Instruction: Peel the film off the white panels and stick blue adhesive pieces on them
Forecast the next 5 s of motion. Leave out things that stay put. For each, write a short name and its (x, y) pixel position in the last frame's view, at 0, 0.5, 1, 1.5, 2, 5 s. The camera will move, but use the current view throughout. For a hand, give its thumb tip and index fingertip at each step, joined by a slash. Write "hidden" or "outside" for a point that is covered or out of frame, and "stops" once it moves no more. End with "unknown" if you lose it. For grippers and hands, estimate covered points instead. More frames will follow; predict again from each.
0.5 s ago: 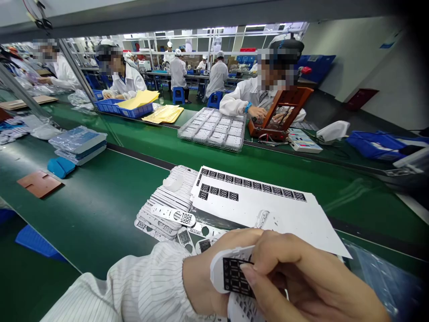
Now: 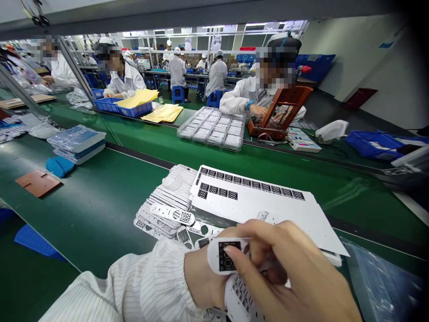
stack of white plastic panels: (240, 268) (237, 281) (181, 179) (186, 189) (193, 192) (237, 275)
white backing sheet with black stickers: (268, 211) (268, 211) (268, 211) (277, 211) (281, 217) (278, 217)
left hand: (275, 249)/(255, 258) (281, 261)/(291, 260) (189, 158)/(193, 149) (199, 174)/(200, 158) (205, 171)/(207, 160) (267, 240)/(268, 270)
right hand: (237, 238)/(239, 231) (250, 260)/(243, 266) (218, 203)/(214, 195) (205, 203)/(205, 197) (206, 201)/(204, 196) unknown

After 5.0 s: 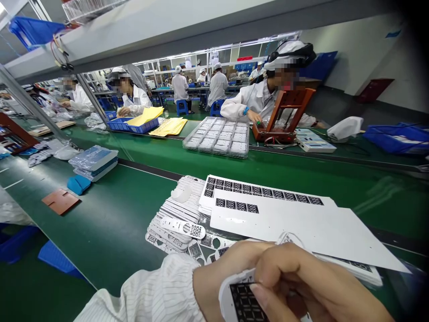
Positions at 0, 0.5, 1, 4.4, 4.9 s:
stack of white plastic panels: (251, 295) (248, 292) (244, 287) hidden hidden
white plastic panel: hidden hidden hidden (306, 293) (314, 283)
black display sticker: (253, 208) (253, 208) (253, 208) hidden (289, 274)

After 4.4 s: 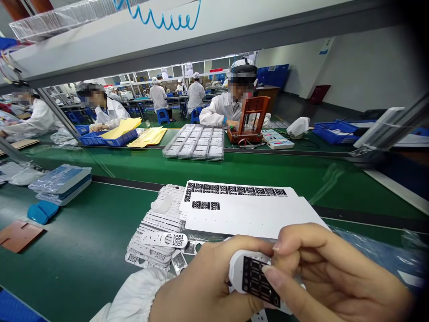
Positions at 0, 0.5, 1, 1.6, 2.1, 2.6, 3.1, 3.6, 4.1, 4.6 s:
white plastic panel: (265, 276) (266, 264) (263, 291) (247, 284) hidden hidden hidden hidden hidden hidden
white plastic panel: (164, 240) (164, 240) (164, 240) (170, 232) (167, 231) (242, 259) (250, 277) (250, 275) (252, 260) (243, 256)
black display sticker: hidden (242, 261) (250, 281) (239, 275) hidden hidden hidden hidden hidden hidden
black display sticker: (215, 206) (215, 206) (215, 206) (215, 206) (218, 202) (259, 289) (253, 281) (250, 274) (241, 261) (231, 257)
left hand: (279, 291)/(274, 251) (276, 293)/(272, 245) (183, 222)/(181, 200) (171, 236)/(180, 232) (185, 190)/(189, 188) (248, 280)/(242, 242) (251, 293)/(248, 249) (255, 298)/(254, 252) (255, 295)/(249, 245) (200, 254)/(198, 207)

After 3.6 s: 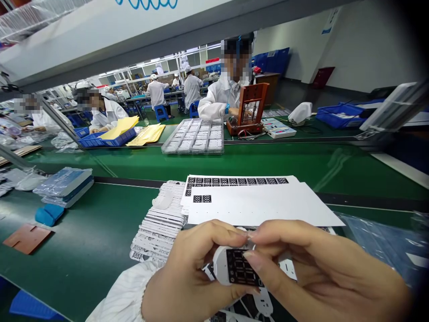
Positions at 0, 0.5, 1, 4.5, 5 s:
white plastic panel: (247, 267) (248, 252) (243, 248) hidden hidden
black display sticker: (244, 267) (236, 253) (232, 249) hidden hidden
black display sticker: (206, 199) (206, 199) (206, 199) (213, 275) (211, 268)
left hand: (254, 289)/(251, 243) (255, 286)/(246, 236) (199, 247)/(195, 201) unknown
right hand: (257, 243)/(250, 241) (245, 235)/(236, 205) (236, 240)/(248, 252) (223, 251)/(239, 254) unknown

